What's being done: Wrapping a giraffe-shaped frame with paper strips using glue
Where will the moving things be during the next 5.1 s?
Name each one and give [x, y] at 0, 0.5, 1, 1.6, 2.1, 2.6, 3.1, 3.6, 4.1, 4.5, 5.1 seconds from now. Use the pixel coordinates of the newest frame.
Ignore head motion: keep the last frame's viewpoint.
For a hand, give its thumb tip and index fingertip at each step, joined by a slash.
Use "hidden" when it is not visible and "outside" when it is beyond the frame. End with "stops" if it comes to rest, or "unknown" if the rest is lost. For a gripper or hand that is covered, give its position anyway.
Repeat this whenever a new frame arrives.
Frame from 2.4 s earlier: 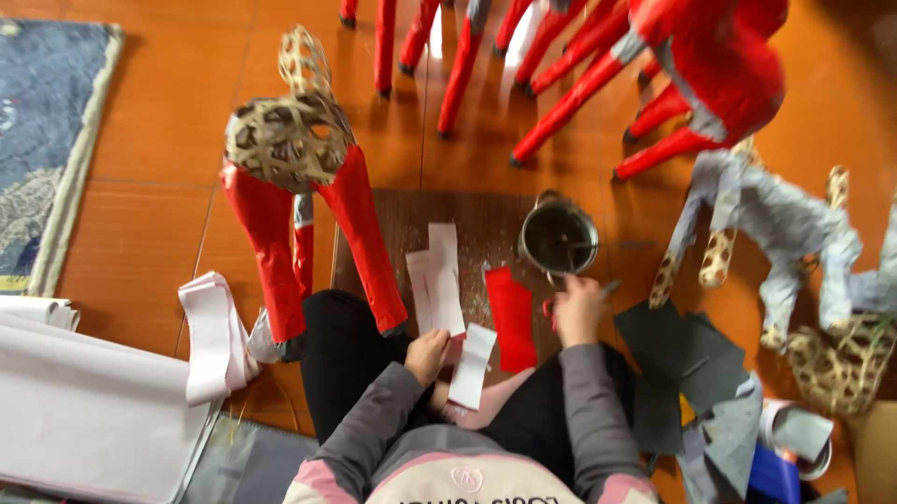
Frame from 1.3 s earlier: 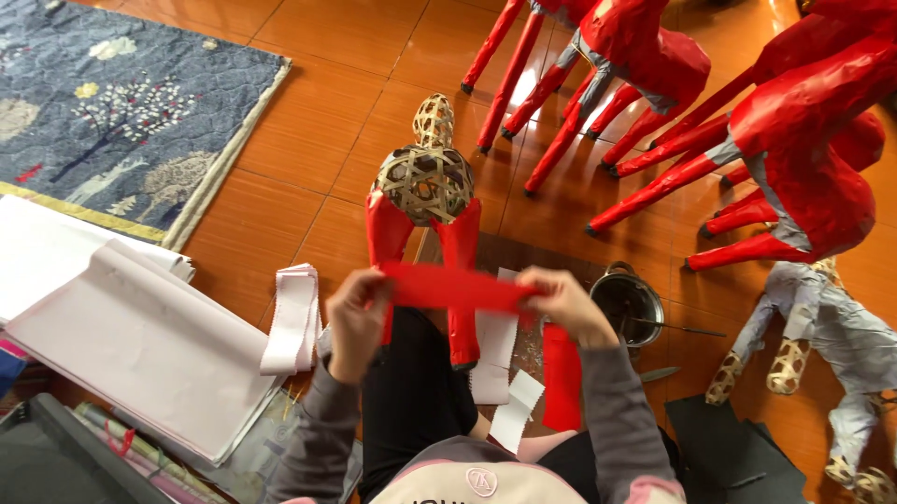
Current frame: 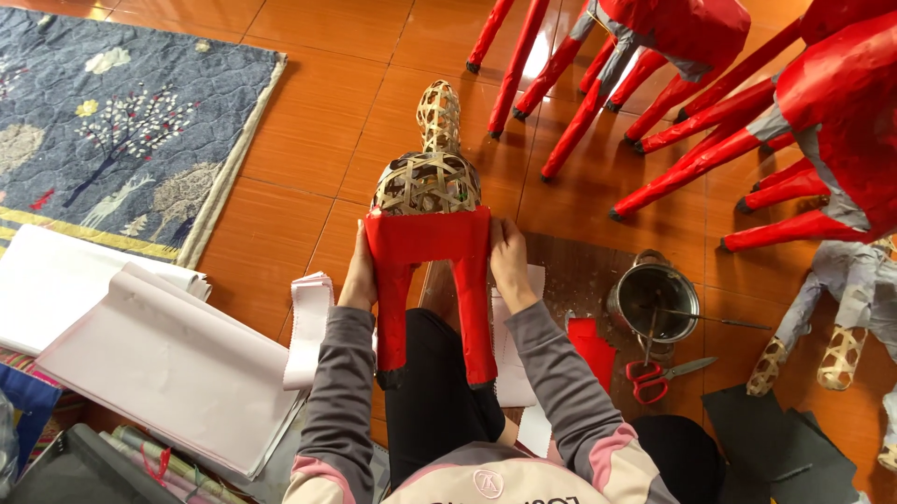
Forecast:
thin glue stick: [653, 329] [653, 329] [656, 324] [659, 319] [629, 316] [548, 287] [553, 362] [571, 372] [552, 285] [568, 289] [567, 300]
left hand: [364, 227]/[378, 230] [360, 224]/[380, 220] [378, 335]/[401, 345] [520, 380]/[524, 362] [517, 391]/[521, 361] [517, 394]/[518, 366] [503, 364]/[513, 342] [530, 383]/[524, 354] [531, 388]/[523, 356] stops
right hand: [496, 218]/[487, 231] [481, 216]/[459, 247] [600, 324]/[608, 322] [639, 351]/[645, 342] [622, 353]/[610, 344] [560, 322]/[553, 310] [582, 384]/[577, 377] [603, 389]/[597, 385] [565, 315]/[558, 303] [579, 321]/[573, 309] [573, 331]/[572, 316]

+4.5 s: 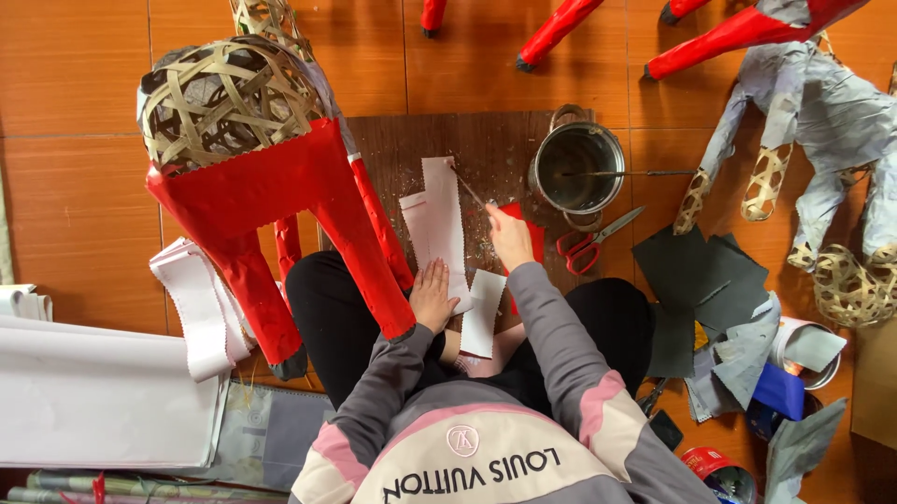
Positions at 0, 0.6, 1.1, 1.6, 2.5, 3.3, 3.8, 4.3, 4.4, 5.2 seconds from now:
woven bamboo giraffe frame with red legs: [245, 144] [245, 144] [245, 144] [245, 144] [245, 144] [234, 175] [224, 190] [225, 191] [229, 195] [238, 184]
red paper strip with white back: [444, 228] [444, 228] [445, 235] [484, 294] [219, 151] [209, 179] [198, 194] [209, 193] [212, 191] [230, 182]
thin glue stick: [471, 190] [474, 200] [561, 214] [561, 245] [561, 245] [561, 245] [561, 245] [561, 245] [561, 243] [556, 221]
left hand: [461, 298]/[446, 265] [460, 300]/[446, 266] [451, 268]/[448, 265] [464, 319]/[471, 310] [99, 212]/[78, 169] [120, 219]/[105, 180] [133, 222]/[141, 190] [142, 207]/[186, 191] [148, 216]/[191, 198] [442, 325]/[437, 317]
right hand: [494, 219]/[485, 206] [491, 229]/[487, 212] [561, 222]/[553, 216] [484, 319]/[473, 288] [321, 113]/[327, 139] [304, 146]/[289, 132] [280, 179]/[277, 156] [283, 178]/[271, 151] [316, 175]/[309, 136] [544, 246]/[545, 234]

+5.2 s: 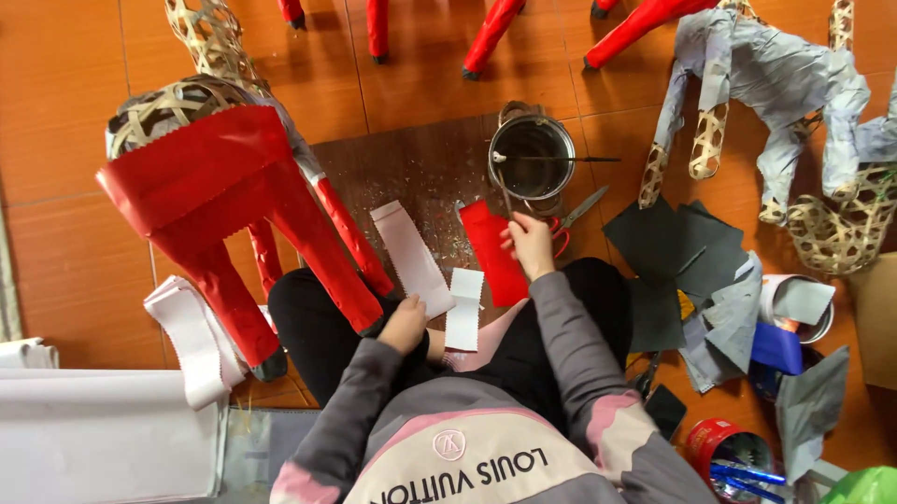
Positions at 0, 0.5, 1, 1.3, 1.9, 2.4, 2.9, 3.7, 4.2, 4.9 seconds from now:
thin glue stick: [503, 189] [515, 201] [498, 207] [493, 187] [399, 216] [465, 287] [474, 290] [445, 216] [551, 169] [545, 187]
left hand: [432, 317]/[427, 310] [446, 316]/[432, 288] [443, 310]/[431, 283] [441, 308]/[431, 280] [433, 303]/[428, 284] [419, 296]/[427, 275] [446, 305]/[435, 281] [456, 323]/[435, 293] [443, 300]/[436, 298] [431, 297]/[430, 297]
right hand: [510, 223]/[511, 213] [538, 235]/[534, 226] [513, 237]/[504, 228] [509, 225]/[497, 218] [436, 235]/[427, 228] [498, 282]/[493, 278] [499, 288]/[494, 286] [464, 232]/[454, 222] [537, 219]/[531, 204] [475, 198]/[484, 168]

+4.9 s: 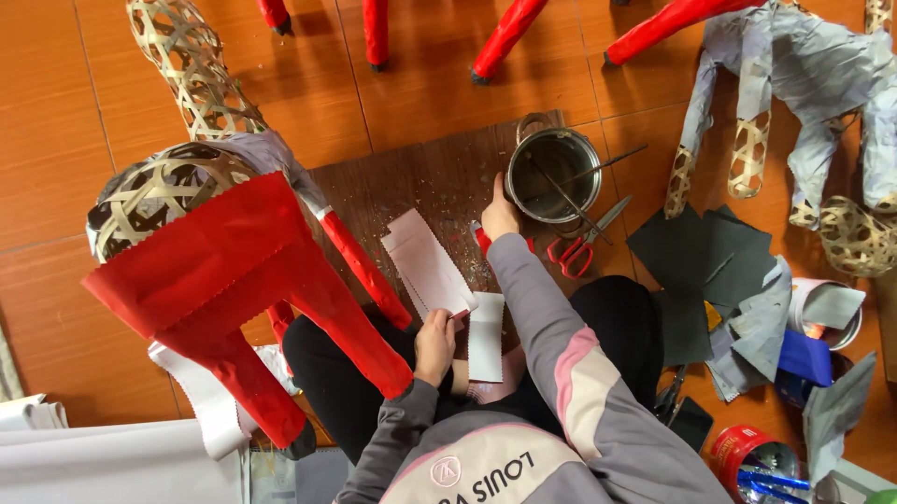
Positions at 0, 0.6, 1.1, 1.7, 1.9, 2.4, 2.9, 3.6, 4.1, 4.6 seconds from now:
woven bamboo giraffe frame with red legs: [207, 238] [207, 238] [207, 238] [207, 238] [197, 235] [209, 236] [217, 239] [216, 234] [224, 217] [218, 223]
red paper strip with white back: [432, 263] [438, 270] [489, 335] [160, 200] [183, 195] [193, 201] [197, 206] [184, 207] [196, 187] [191, 197]
left hand: [451, 320]/[451, 319] [459, 325]/[460, 321] [469, 384]/[471, 381] outside [62, 295]/[25, 259] [90, 290]/[74, 257] [126, 275]/[118, 246] [137, 298]/[161, 298] [63, 253]/[143, 267] [88, 247]/[130, 266]
right hand: [492, 209]/[500, 175] [541, 240]/[540, 205] [490, 349]/[482, 327] [239, 140]/[263, 120] [251, 156]/[243, 129] [267, 179]/[234, 156] [257, 201]/[234, 164] [310, 239]/[300, 212] [273, 139]/[285, 151] [264, 157]/[254, 144]

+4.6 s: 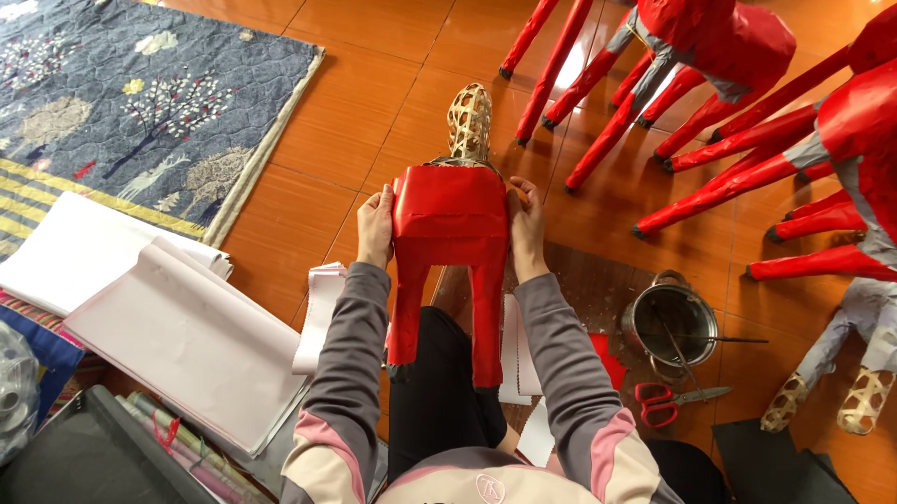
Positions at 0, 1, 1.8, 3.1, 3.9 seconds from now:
left hand: [387, 183]/[393, 206] [397, 193]/[398, 210] [411, 180]/[416, 197] [402, 197]/[416, 200] [372, 214]/[391, 240]
right hand: [515, 190]/[514, 181] [503, 204]/[499, 185] [504, 200]/[498, 176] [496, 201]/[477, 213] [508, 216]/[480, 222]

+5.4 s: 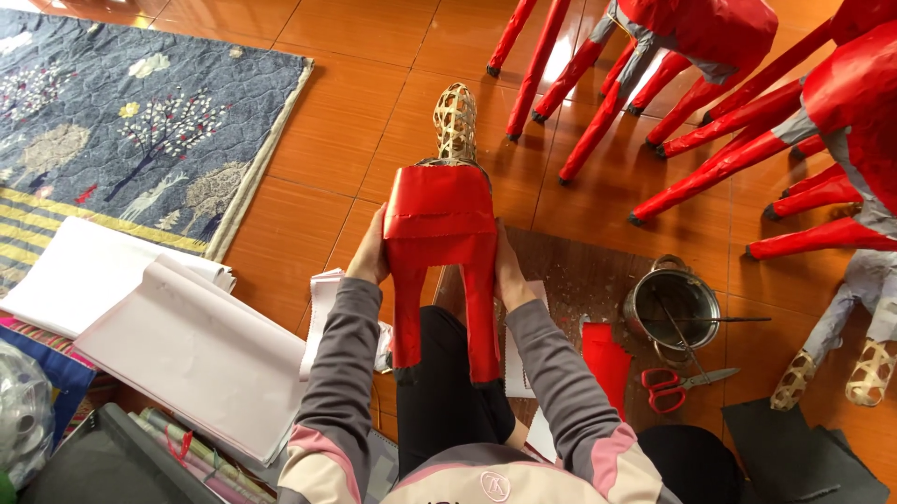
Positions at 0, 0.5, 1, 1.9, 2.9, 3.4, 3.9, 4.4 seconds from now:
woven bamboo giraffe frame with red legs: [440, 213] [439, 215] [445, 204] [493, 221] [486, 230] [487, 233] [488, 227] [480, 222]
left hand: [388, 200]/[406, 217] [384, 202]/[409, 215] [391, 272]/[399, 257] [506, 310]/[491, 303] [410, 405]/[399, 397] [497, 343]/[486, 338] [504, 345]/[496, 341] [523, 380]/[514, 372]
right hand: [497, 212]/[475, 238] [496, 216]/[472, 234] [496, 286]/[477, 271] [527, 321]/[533, 300] [513, 329]/[519, 316] [513, 324]/[515, 307] [543, 390]/[540, 371] [514, 412]/[521, 387]

